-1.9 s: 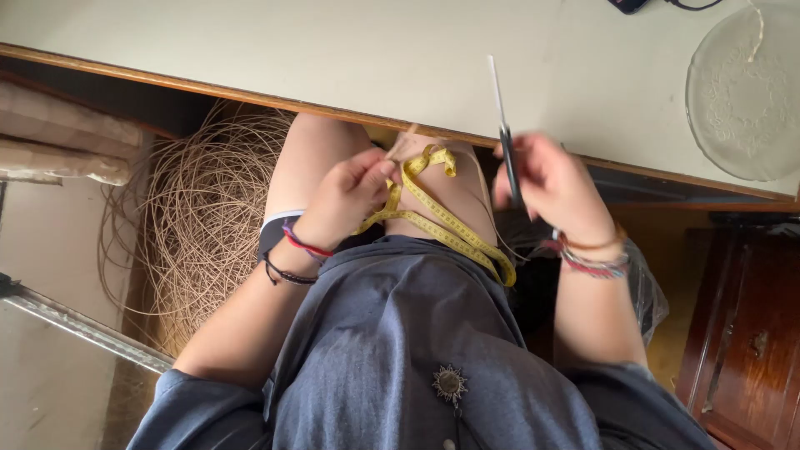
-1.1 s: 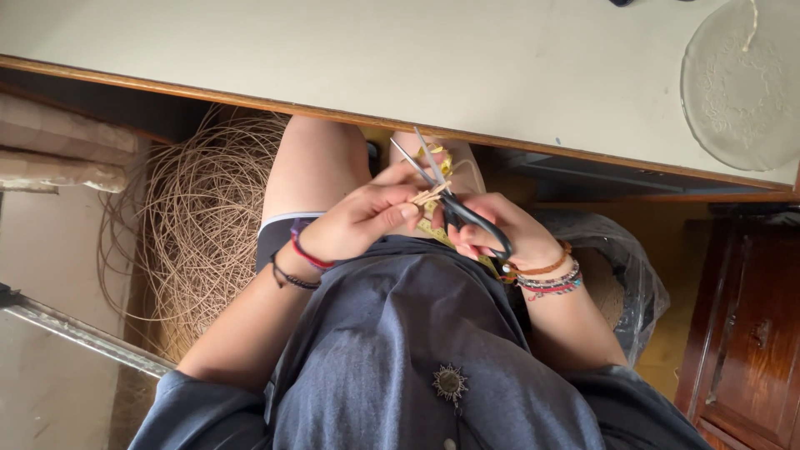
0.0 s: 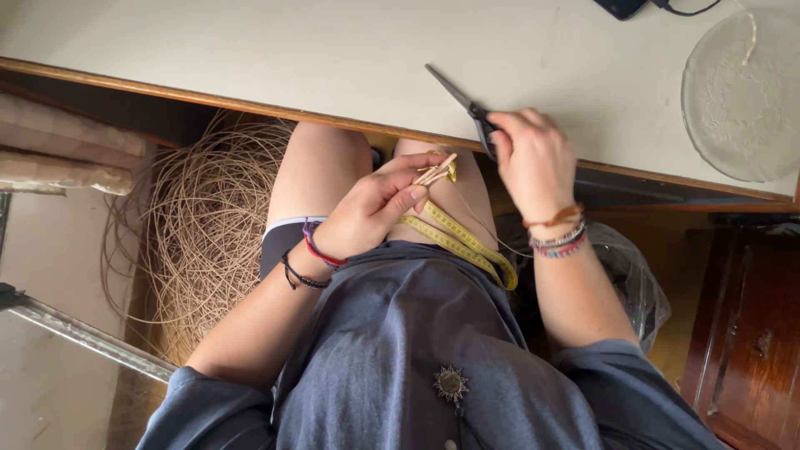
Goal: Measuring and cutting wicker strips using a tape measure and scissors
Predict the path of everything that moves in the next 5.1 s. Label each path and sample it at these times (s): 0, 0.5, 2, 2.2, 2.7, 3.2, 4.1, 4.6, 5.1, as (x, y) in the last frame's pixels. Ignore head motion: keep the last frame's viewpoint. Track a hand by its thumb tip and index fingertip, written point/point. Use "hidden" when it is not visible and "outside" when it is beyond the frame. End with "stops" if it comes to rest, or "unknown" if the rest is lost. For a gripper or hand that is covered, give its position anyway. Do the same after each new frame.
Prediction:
yellow tape measure: (444, 226) (444, 226) (424, 195) (424, 225) (428, 255) (392, 230) (355, 245) (370, 213) (398, 226)
bundle of wicker strips: (431, 174) (368, 170) hidden hidden hidden hidden hidden hidden hidden
long wicker strip: (485, 228) (467, 161) hidden (460, 212) (442, 229) (379, 271) (337, 243) (375, 211) (386, 225)
left hand: (424, 188)/(420, 212) (355, 169)/(361, 198) (456, 233)/(450, 222) (381, 203)/(383, 205) (422, 255)/(419, 235) (408, 237)/(400, 221) (348, 175)/(347, 180) (252, 146)/(254, 156) (269, 170)/(266, 163)
right hand: (494, 138)/(490, 121) (473, 176)/(456, 170) (438, 220)/(431, 216) (471, 214)/(467, 214) (446, 219)/(439, 219) (419, 228)/(419, 244) (454, 236)/(443, 247) (511, 227)/(493, 221) (502, 234)/(496, 239)

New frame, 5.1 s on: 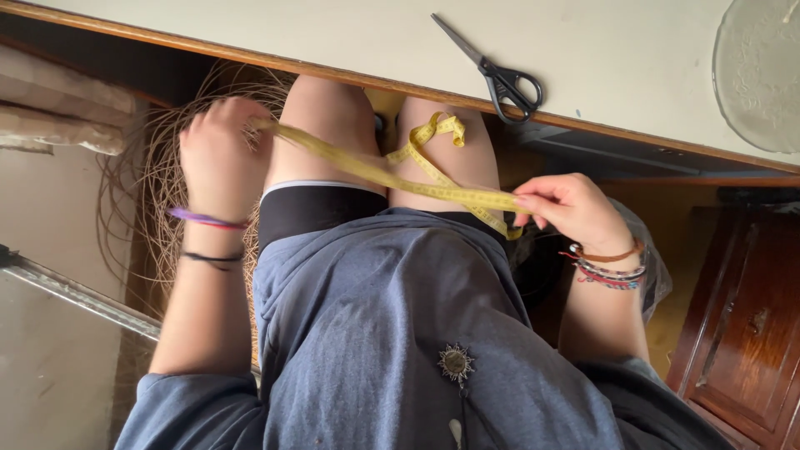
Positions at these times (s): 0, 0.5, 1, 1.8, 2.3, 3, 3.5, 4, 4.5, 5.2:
yellow tape measure: (412, 181) (450, 191) (428, 186) (416, 198) (409, 202) (402, 195) (404, 195) (398, 195) (392, 193) (363, 181)
long wicker strip: (400, 177) (352, 161) (428, 180) (418, 193) (412, 203) (405, 189) (413, 188) (398, 186) (395, 186) (339, 187)
left hand: (269, 127)/(265, 119) (446, 195)/(440, 189) (345, 177)/(352, 168) (372, 199)/(368, 197) (366, 209)/(364, 182) (358, 194)/(354, 190) (338, 194)/(332, 194) (315, 188)/(311, 190) (312, 184)/(310, 192) (475, 212)/(471, 183)
right hand: (514, 201)/(508, 206) (478, 202)/(469, 205) (543, 207)/(533, 210) (496, 204)/(485, 208) (478, 207)/(474, 217) (474, 195)/(463, 197) (499, 192)/(488, 200) (499, 198)/(487, 201) (499, 199)/(484, 203) (487, 197)/(474, 196)

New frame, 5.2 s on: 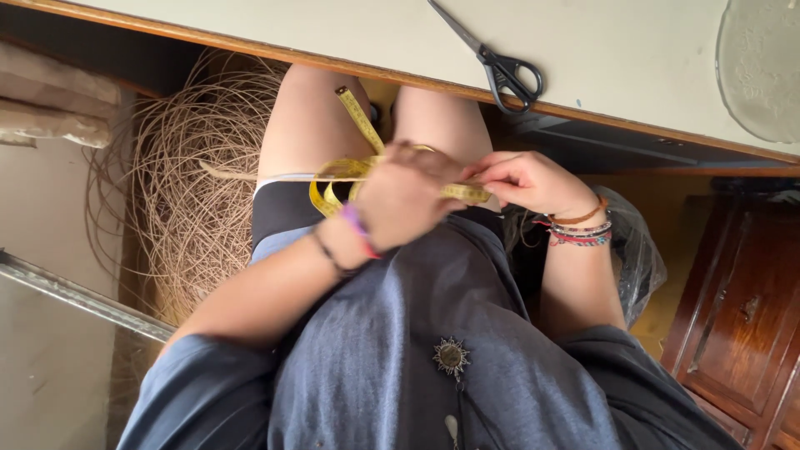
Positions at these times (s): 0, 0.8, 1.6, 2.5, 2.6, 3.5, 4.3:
yellow tape measure: (356, 172) (376, 169) (386, 147) (398, 157) stops
long wicker strip: (331, 179) (364, 189) (427, 220) (439, 148) (491, 175) (337, 195) (448, 183)
left hand: (471, 204)/(467, 174) (480, 189)/(474, 186) (485, 159)/(480, 125) (312, 106)/(312, 107) (336, 106)/(287, 48) (412, 165)/(395, 189) (418, 178)/(417, 188)
right hand: (483, 188)/(470, 187) (482, 185)/(482, 182) (478, 164)/(473, 191) (562, 182)/(543, 188) (544, 189)/(530, 192) (465, 196)/(468, 198) (479, 183)/(472, 182)

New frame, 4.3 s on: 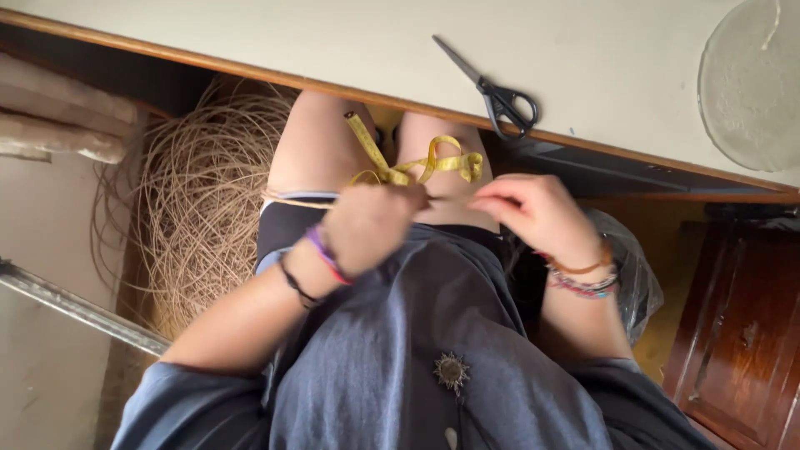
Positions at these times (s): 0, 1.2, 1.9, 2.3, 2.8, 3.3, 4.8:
yellow tape measure: (400, 170) (400, 170) (389, 177) (404, 174) (415, 161) (396, 166) (445, 182)
long wicker strip: (448, 199) (438, 187) (403, 137) (398, 142) (388, 156) (377, 160) (329, 191)
left hand: (419, 194)/(418, 203) (418, 190)/(418, 191) (365, 152)/(377, 139) (385, 161)/(384, 156) (450, 197)/(444, 190) (439, 190)/(445, 191) (457, 208)/(451, 198)
right hand: (477, 200)/(471, 199) (461, 193)/(455, 194) (462, 161)/(457, 158) (462, 166)/(460, 158) (451, 178)/(443, 174) (443, 180)/(430, 175) (461, 213)/(454, 212)

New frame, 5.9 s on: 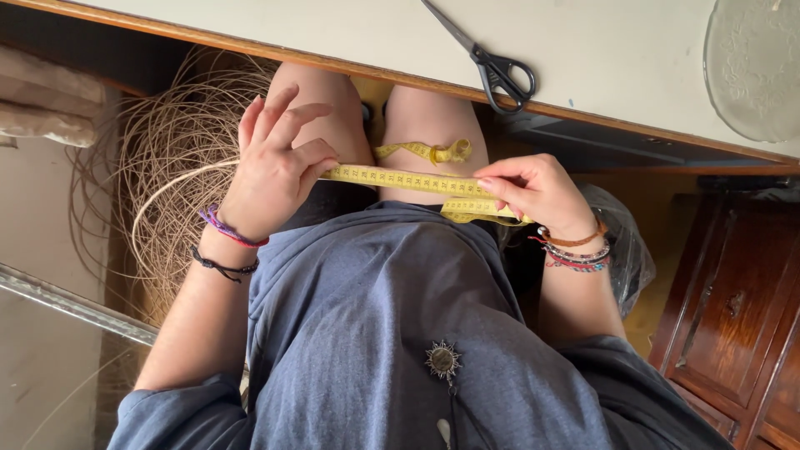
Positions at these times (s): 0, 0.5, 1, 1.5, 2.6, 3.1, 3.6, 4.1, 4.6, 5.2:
black-handled scissors: (482, 59) (482, 59) (482, 59) (487, 57) (448, 174) (449, 180) (487, 81) (484, 47) stops
yellow tape measure: (419, 181) (417, 182) (386, 156) (408, 169) stops
long wicker strip: (362, 169) (357, 171) (293, 224) (290, 214) (461, 139) (382, 213) (372, 162) (421, 148) (442, 123) (428, 121)
left hand: (335, 159)/(331, 163) (341, 162)/(333, 154) (420, 174)/(413, 180) (400, 156)/(402, 154) (421, 159)/(428, 163) (433, 176)/(419, 203) (405, 112)/(407, 140) (442, 141)/(441, 170) (456, 134)/(456, 135) (434, 123)/(441, 122)
right hand: (483, 184)/(472, 179) (466, 182)/(460, 178) (433, 174)/(428, 181) (516, 91)/(515, 56) (438, 219)/(442, 194) (443, 219)/(452, 212) (503, 118)/(510, 71) (476, 97)/(463, 74) (485, 148)/(466, 138) (434, 159)/(420, 182)

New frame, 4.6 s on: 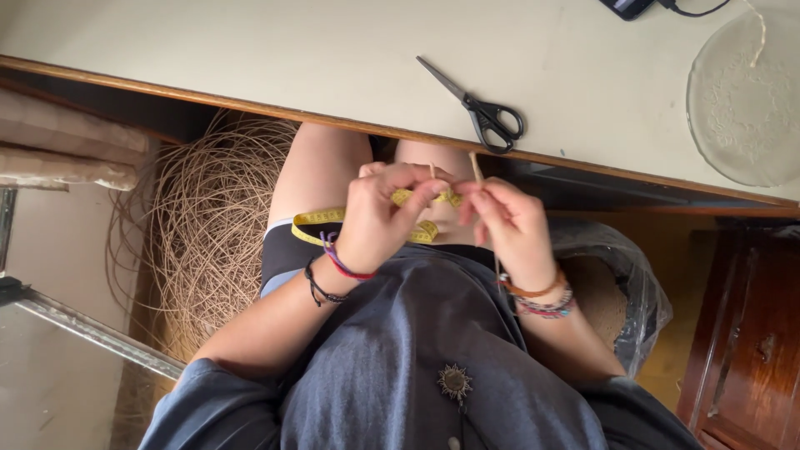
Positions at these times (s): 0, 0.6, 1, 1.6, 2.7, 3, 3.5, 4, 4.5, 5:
long wicker strip: (432, 175) (421, 173) (427, 184) (425, 193) (420, 202) (405, 193) (374, 219) (423, 202) (448, 189) (465, 216)
left hand: (446, 185)/(445, 185) (424, 176)/(431, 175) (433, 187)/(429, 172) (428, 187)/(427, 180) (415, 167)/(411, 170) (322, 138)/(323, 146) (469, 230)/(456, 230) (325, 192)/(350, 200) (349, 173)/(361, 137) (443, 221)/(458, 218)
right hand: (474, 195)/(457, 187) (428, 206)/(415, 226) (422, 214)/(418, 239) (421, 217)/(412, 238) (423, 210)/(433, 242) (497, 232)/(491, 246) (477, 228)/(500, 243) (566, 218)/(555, 230) (563, 208)/(552, 219) (497, 218)/(497, 227)

